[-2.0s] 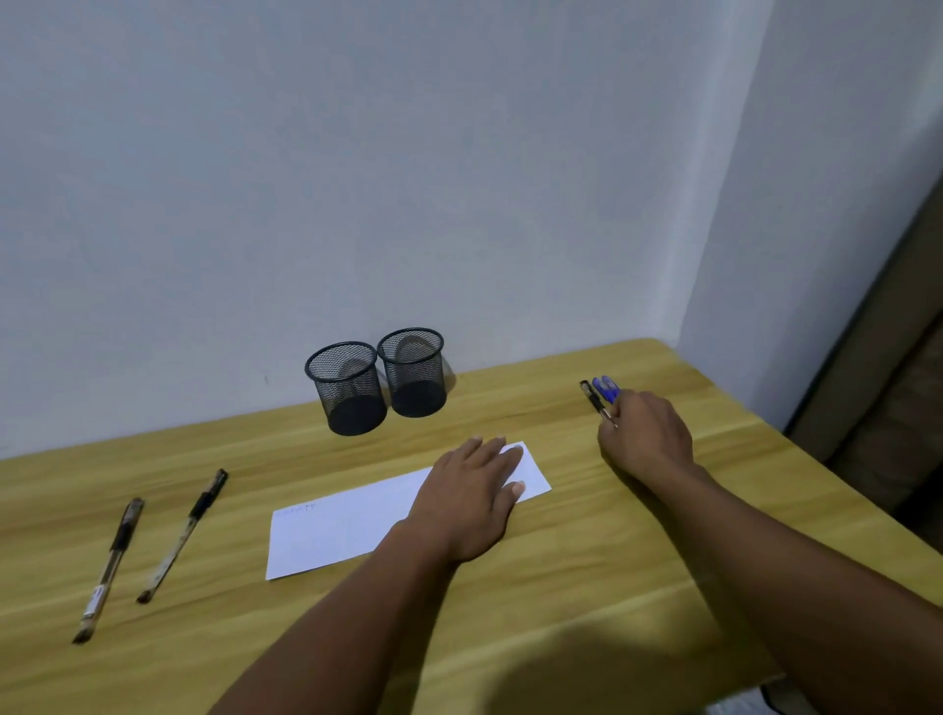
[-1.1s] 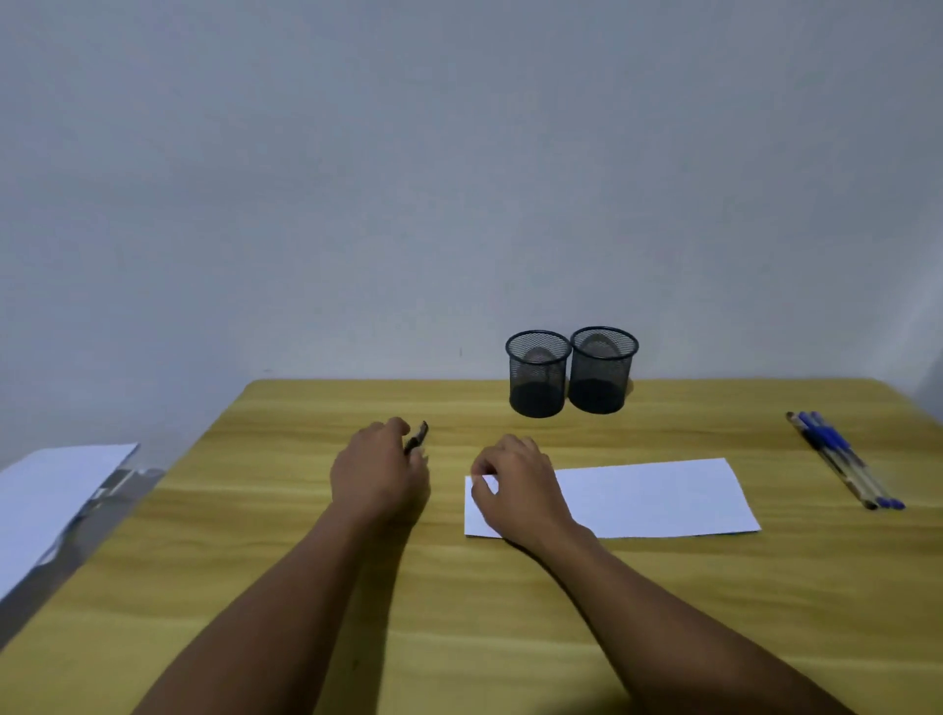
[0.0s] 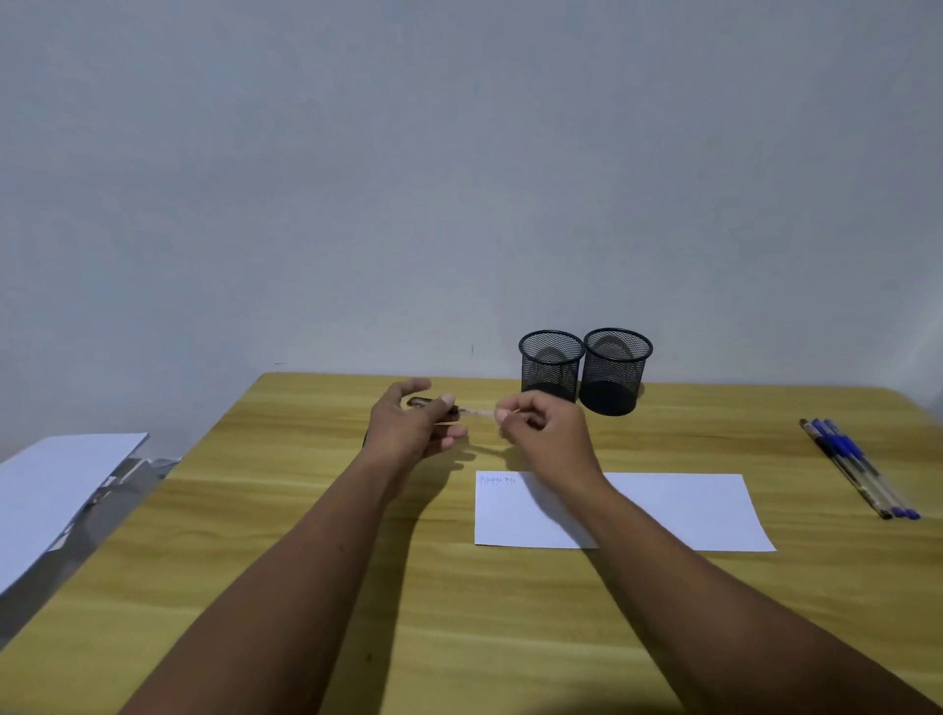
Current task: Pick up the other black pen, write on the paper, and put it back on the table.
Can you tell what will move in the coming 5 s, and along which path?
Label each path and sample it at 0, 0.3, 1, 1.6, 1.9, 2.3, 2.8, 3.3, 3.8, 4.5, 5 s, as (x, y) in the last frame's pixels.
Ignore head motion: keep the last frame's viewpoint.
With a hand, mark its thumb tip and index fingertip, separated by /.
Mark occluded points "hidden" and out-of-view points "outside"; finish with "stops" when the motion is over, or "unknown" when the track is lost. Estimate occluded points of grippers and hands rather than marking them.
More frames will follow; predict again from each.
black gel pen: (471, 413) (512, 403) (535, 410) (626, 386) (575, 431) (569, 456) (568, 452) (565, 455) (567, 455) stops
left hand: (451, 396)/(435, 390) (477, 399)/(480, 414) (497, 426)/(480, 443) (418, 418)/(404, 434) (462, 456)/(460, 458) (473, 471)/(474, 462) (498, 487)/(493, 461) stops
right hand: (501, 417)/(498, 417) (522, 388)/(524, 394) (498, 403)/(513, 420) (598, 372)/(598, 387) (526, 439)/(536, 450) (526, 462)/(532, 472) (527, 458)/(537, 467) (521, 459)/(532, 470) (524, 465)/(535, 473) (529, 470)/(541, 477) (533, 469)/(544, 474)

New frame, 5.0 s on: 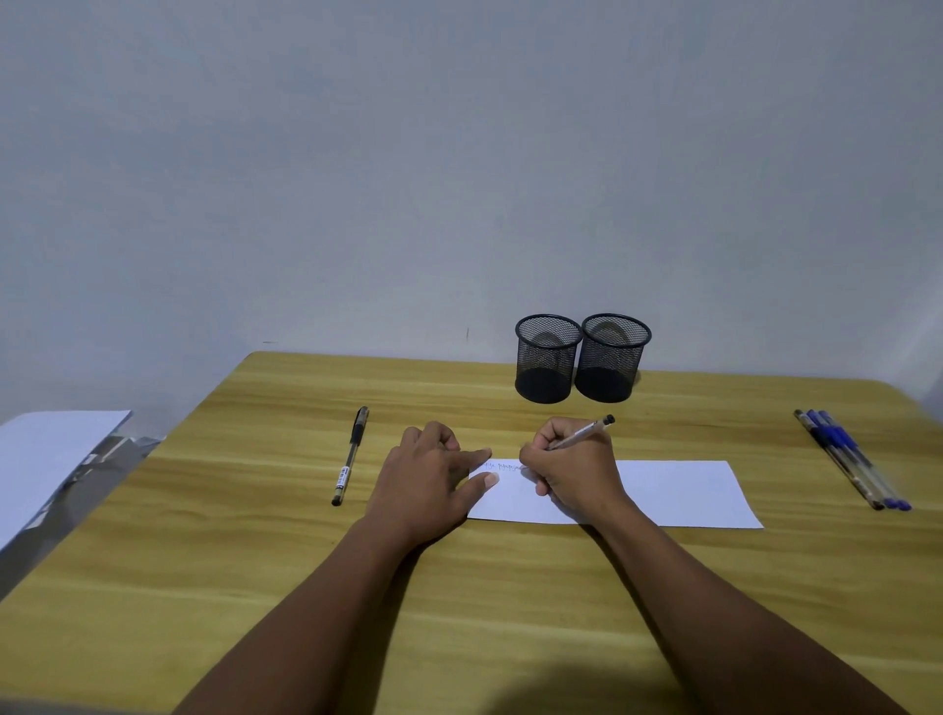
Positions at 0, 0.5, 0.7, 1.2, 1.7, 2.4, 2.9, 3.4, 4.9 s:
black gel pen: (569, 439) (571, 430) (569, 427) (555, 425) (556, 424) (564, 408) (569, 419) (573, 427) (816, 446)
left hand: (493, 471)/(489, 444) (464, 459)/(468, 427) (453, 450)/(453, 452) (493, 447)/(486, 417) (508, 452)/(508, 429) (519, 464)/(507, 441) (513, 460)/(515, 459) (517, 463)/(530, 460) (709, 488)/(713, 458)
right hand: (527, 453)/(538, 459) (528, 423)/(534, 439) (543, 430)/(539, 431) (534, 418)/(533, 432) (529, 422)/(529, 436) (561, 409)/(544, 406) (580, 403)/(561, 415) (595, 443)/(578, 437) (835, 472)/(830, 452)

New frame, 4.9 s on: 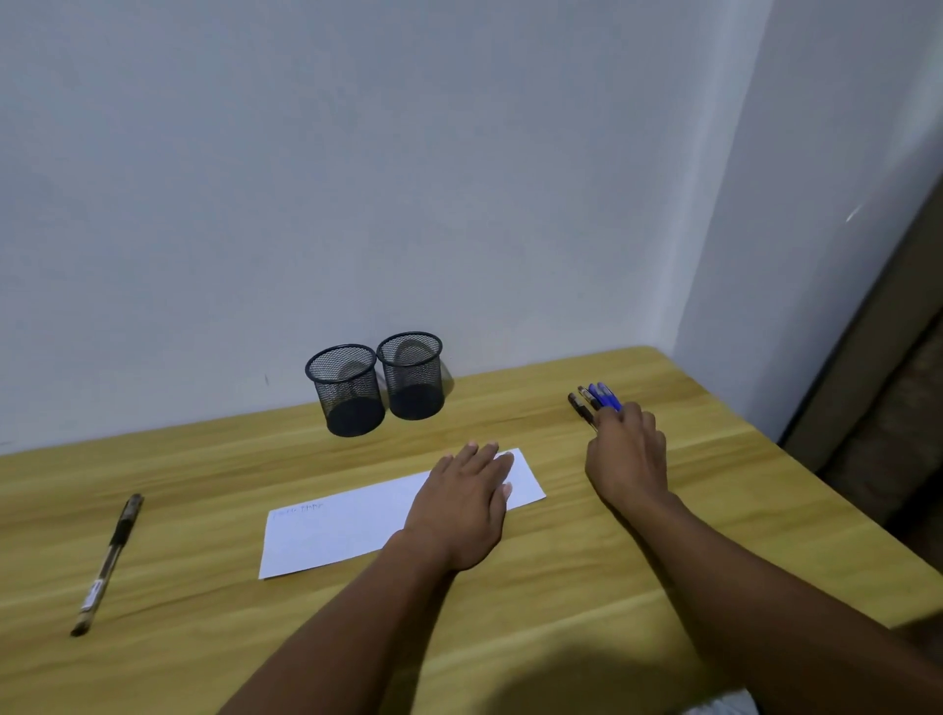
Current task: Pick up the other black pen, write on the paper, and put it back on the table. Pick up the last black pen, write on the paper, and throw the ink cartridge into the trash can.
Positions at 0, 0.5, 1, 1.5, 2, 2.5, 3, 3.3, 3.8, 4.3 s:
black gel pen with white label: (109, 563) (109, 563) (109, 563) (149, 517) (188, 450) (268, 441) (307, 439) (367, 410) (371, 463) (368, 457)
left hand: (503, 483)/(509, 451) (466, 469)/(464, 449) (205, 513)/(201, 490) (140, 533)/(146, 515) (200, 440)/(204, 446) (242, 447)/(244, 451) (261, 473)/(258, 482) (235, 479)/(228, 499) (283, 514)/(279, 520) (277, 513)/(269, 523)
right hand: (607, 436)/(604, 419) (507, 424)/(499, 413) (302, 504)/(296, 504) (283, 521)/(277, 523) (238, 490)/(254, 487) (298, 422)/(295, 444) (295, 424)/(306, 439) (351, 400)/(359, 414) (321, 481)/(338, 488) (331, 475)/(343, 482)

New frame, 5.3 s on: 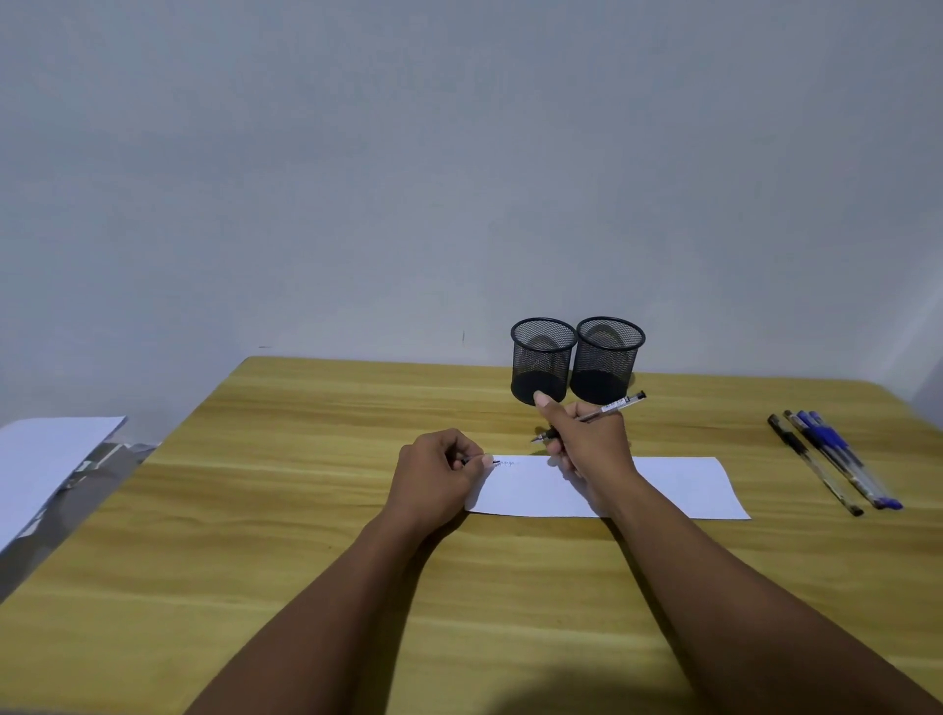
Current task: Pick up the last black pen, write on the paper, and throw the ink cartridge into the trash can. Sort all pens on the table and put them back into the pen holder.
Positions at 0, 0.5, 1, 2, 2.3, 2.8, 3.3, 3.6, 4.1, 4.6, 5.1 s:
black gel pen with white label: (591, 417) (552, 416) (549, 415) (442, 414) (392, 423) outside outside outside hidden hidden hidden
left hand: (487, 455)/(482, 464) (484, 430)/(485, 437) (491, 424)/(493, 430) (399, 400)/(401, 404) (356, 405)/(360, 411) outside outside outside outside outside (201, 507)/(204, 530)
right hand: (537, 394)/(554, 426) (519, 414)/(522, 422) (510, 411)/(521, 421) (477, 412)/(480, 425) (431, 423)/(431, 423) (21, 626)/(33, 594) outside outside outside outside (326, 488)/(312, 477)

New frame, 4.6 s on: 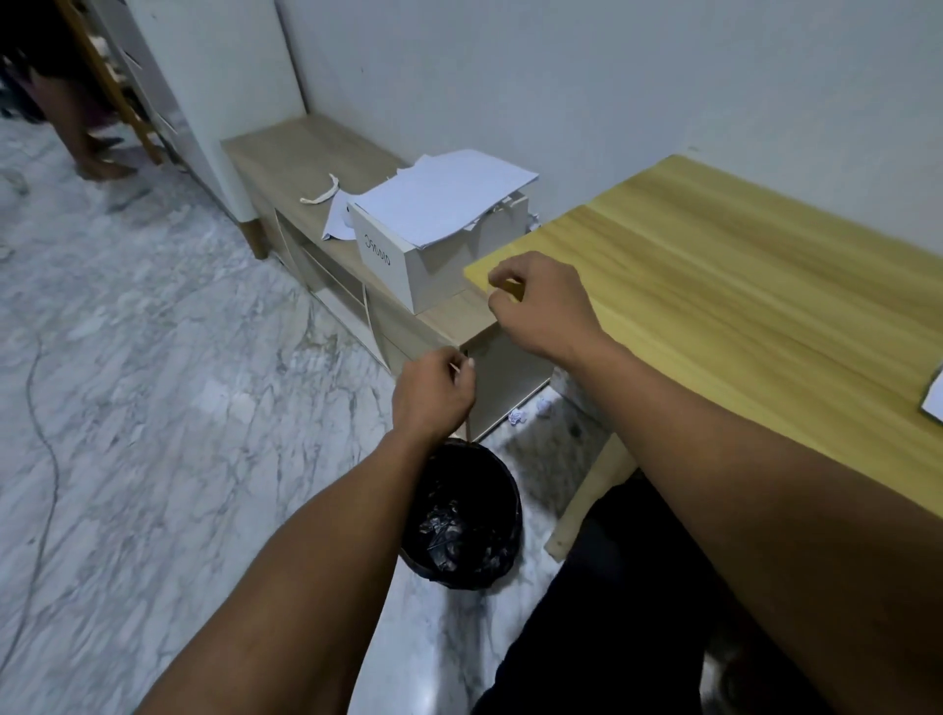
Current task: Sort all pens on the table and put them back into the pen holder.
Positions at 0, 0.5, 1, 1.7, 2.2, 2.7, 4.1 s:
left hand: (470, 361)/(468, 374) (713, 237)/(691, 262) outside outside outside outside outside
right hand: (497, 292)/(493, 283) (814, 287)/(789, 273) outside outside outside outside outside

